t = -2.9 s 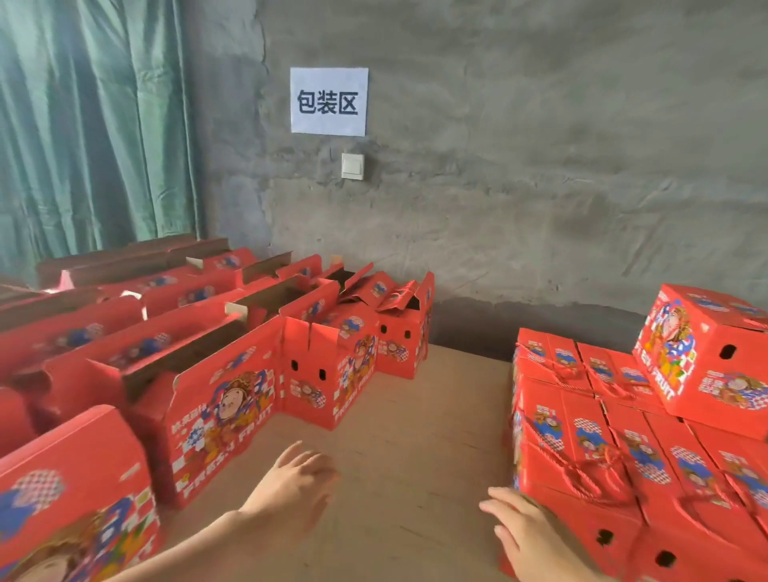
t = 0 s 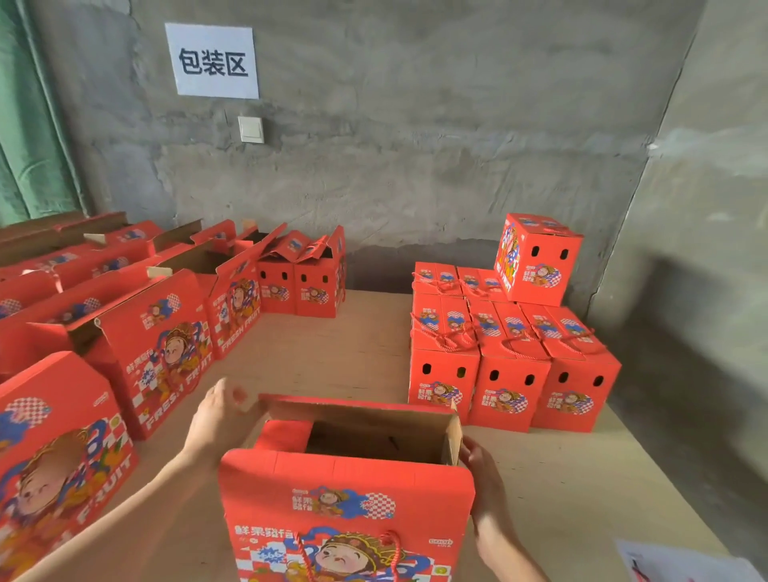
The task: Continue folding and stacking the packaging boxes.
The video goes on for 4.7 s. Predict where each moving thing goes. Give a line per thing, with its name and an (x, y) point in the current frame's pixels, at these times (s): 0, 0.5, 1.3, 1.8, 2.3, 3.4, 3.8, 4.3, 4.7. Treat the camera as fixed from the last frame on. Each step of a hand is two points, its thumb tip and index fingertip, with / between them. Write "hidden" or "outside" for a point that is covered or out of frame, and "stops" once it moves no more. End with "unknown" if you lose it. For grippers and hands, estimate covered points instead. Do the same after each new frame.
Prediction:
red fruit gift box: hidden hidden (334, 503) (338, 506) (341, 505) (344, 515) stops

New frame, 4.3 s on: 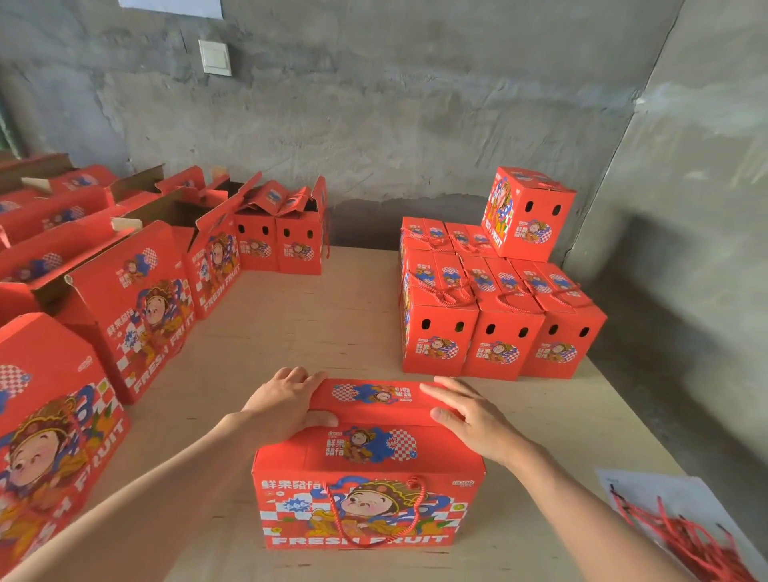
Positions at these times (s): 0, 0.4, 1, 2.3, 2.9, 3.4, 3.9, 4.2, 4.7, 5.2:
red fruit gift box: (367, 466) (369, 465) (370, 465) (368, 453) (377, 460) (379, 457) (384, 474) (380, 465) (382, 464) (382, 459)
left hand: (341, 416)/(328, 366) (338, 415)/(327, 367) (337, 403)/(331, 371) (382, 437)/(386, 407) (328, 399)/(317, 410) (327, 457)/(330, 469) (336, 341)/(332, 319) (304, 399)/(298, 394) (336, 350)/(342, 361) (354, 422)/(343, 384)
right hand: (430, 409)/(419, 384) (430, 408)/(417, 384) (431, 410)/(419, 386) (434, 408)/(427, 383) (445, 437)/(436, 465) (413, 360)/(403, 365) (354, 363)/(347, 363) (353, 381)/(340, 378) (369, 379)/(353, 366) (373, 306)/(364, 312)

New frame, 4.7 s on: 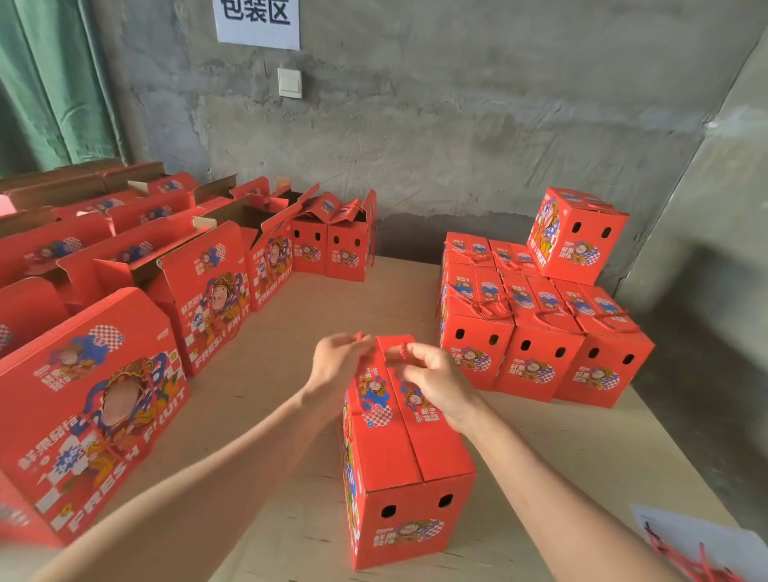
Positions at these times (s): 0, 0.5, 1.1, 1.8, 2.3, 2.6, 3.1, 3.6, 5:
red fruit gift box: (403, 450) (404, 446) (403, 414) (463, 304) (533, 217) (532, 244) (530, 239) (527, 231) (527, 231)
left hand: (371, 341)/(376, 350) (381, 410)/(374, 375) (379, 389)/(375, 362) (461, 320)/(461, 248) (519, 246)/(520, 208) (508, 262)/(516, 238) (497, 287)/(495, 269) (494, 286)/(492, 274) (291, 333)/(299, 309)
right hand: (398, 369)/(385, 356) (407, 302)/(398, 306) (405, 305)/(399, 309) (476, 126)/(470, 130) (557, 123)/(556, 130) (534, 224)/(553, 201) (538, 237)/(530, 201) (500, 272)/(510, 251) (363, 297)/(351, 293)

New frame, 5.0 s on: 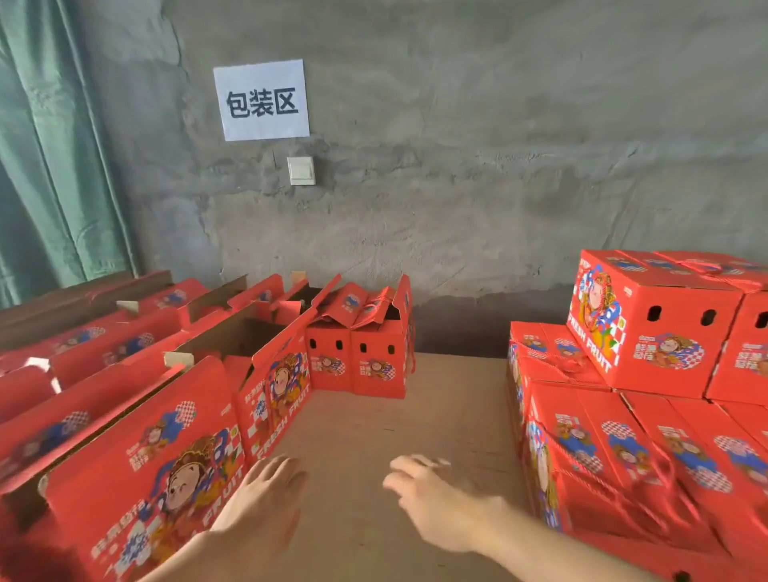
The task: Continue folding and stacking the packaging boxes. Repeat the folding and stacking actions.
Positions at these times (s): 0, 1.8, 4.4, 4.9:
red fruit gift box: (382, 348) (375, 469) outside outside
left hand: outside/(295, 532) (283, 476)/(272, 460) outside outside
right hand: (408, 488)/(387, 476) (386, 572)/(385, 529) outside outside

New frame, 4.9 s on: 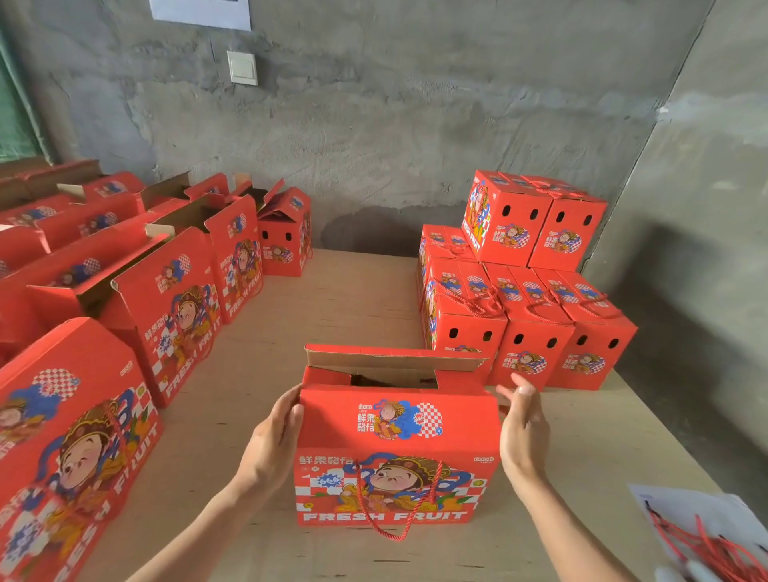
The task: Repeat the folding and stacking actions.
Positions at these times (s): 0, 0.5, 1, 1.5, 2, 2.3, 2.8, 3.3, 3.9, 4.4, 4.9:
red fruit gift box: (396, 444) (394, 441) (395, 442) (394, 442) (399, 448) (396, 447) (391, 447) (393, 447) (395, 450) (409, 450) (416, 456)
left hand: (298, 404)/(305, 385) (312, 386)/(314, 391) (304, 386)/(308, 399) (305, 393)/(291, 376) (349, 402)/(331, 368) (352, 400)/(334, 370) (358, 395)/(351, 355) (353, 388)/(351, 358) (341, 389)/(306, 365) (427, 433)/(393, 399) (364, 386)/(348, 413)
right hand: (522, 382)/(509, 372) (487, 399)/(475, 399) (487, 399)/(475, 404) (477, 400)/(496, 351) (472, 413)/(459, 376) (457, 396)/(450, 371) (460, 394)/(455, 370) (462, 370)/(460, 343) (443, 385)/(442, 363) (475, 398)/(488, 394) (467, 440)/(480, 476)

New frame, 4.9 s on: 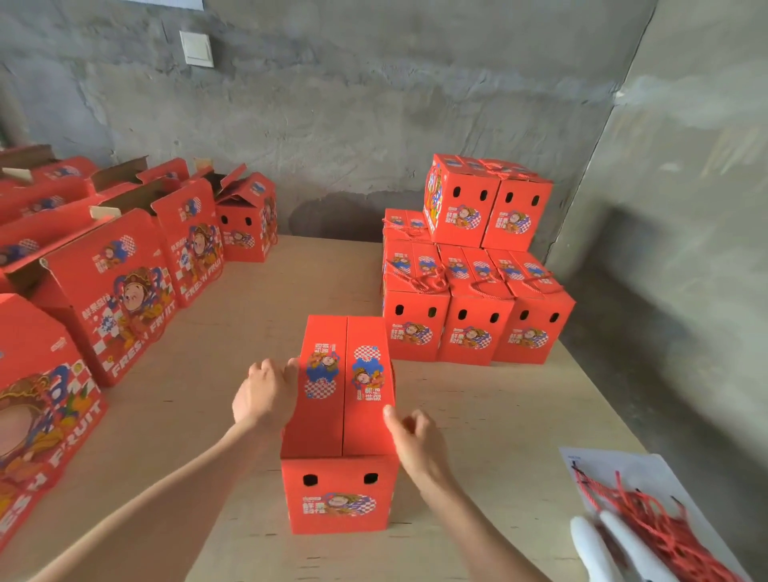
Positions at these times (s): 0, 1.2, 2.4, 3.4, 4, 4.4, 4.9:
red fruit gift box: (341, 420) (350, 428) (332, 359) (429, 192) (412, 206) stops
left hand: (293, 356)/(280, 383) (297, 357)/(307, 352) (273, 300)/(278, 297) (406, 213)/(414, 173) (395, 266)/(400, 250) (394, 269)/(401, 258) (392, 261)/(397, 259)
right hand: (388, 403)/(399, 435) (335, 287)/(330, 292) (308, 192)/(299, 191) (445, 116)/(441, 130) (416, 202)/(397, 175) (398, 244)/(396, 228) (413, 271)/(402, 256)

